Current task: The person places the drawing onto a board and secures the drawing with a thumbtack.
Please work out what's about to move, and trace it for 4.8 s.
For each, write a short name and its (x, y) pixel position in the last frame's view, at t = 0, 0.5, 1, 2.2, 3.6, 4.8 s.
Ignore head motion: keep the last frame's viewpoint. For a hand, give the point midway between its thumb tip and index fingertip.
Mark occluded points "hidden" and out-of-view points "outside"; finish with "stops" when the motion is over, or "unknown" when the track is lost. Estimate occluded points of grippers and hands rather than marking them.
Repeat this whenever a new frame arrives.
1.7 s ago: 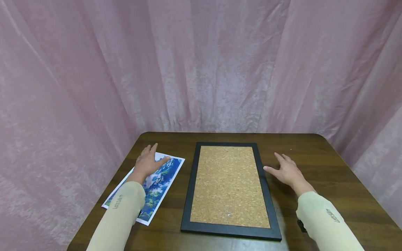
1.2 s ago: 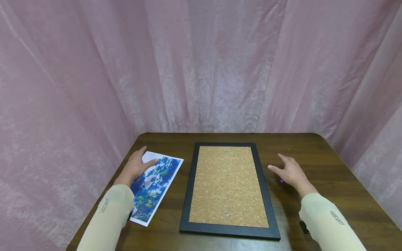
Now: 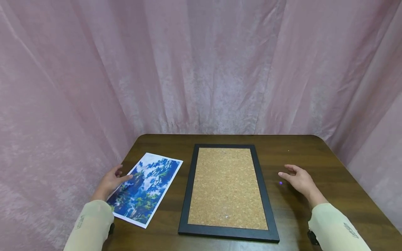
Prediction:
blue landscape drawing: (144, 187) (144, 187) (144, 187) (144, 187) (145, 185) (155, 172)
left hand: (125, 170) (123, 174) (124, 177) (124, 182) (120, 181) (132, 170)
right hand: (279, 169) (279, 172) (280, 174) (279, 181) stops

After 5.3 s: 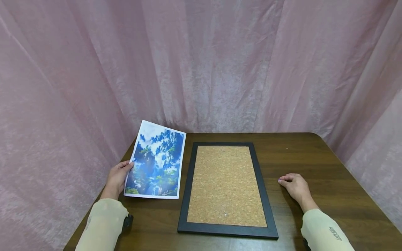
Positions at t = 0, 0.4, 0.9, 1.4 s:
blue landscape drawing: (156, 161) (156, 155) (158, 146) (159, 146)
left hand: (132, 162) (131, 158) (133, 151) (134, 152)
right hand: (277, 181) (278, 181) (278, 181) (258, 182)

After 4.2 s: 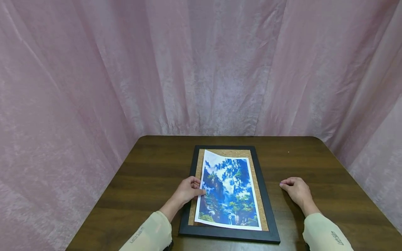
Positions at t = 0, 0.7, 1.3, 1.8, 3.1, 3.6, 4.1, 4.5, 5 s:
small purple thumbtack: hidden hidden hidden hidden (280, 180) (281, 178) (279, 177) (275, 176) (268, 168)
left hand: (202, 187) (197, 180) unknown
right hand: (279, 185) (279, 185) (279, 185) (278, 184) (278, 179) (278, 178) (276, 177) (272, 175) (265, 167)

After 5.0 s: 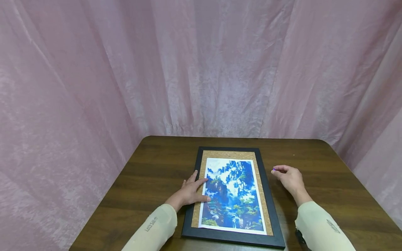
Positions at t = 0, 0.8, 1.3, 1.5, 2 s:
small purple thumbtack: (273, 171) (259, 164) (250, 160) (247, 160) (240, 159)
right hand: (270, 170) (256, 163) (247, 159) (244, 158) (237, 157)

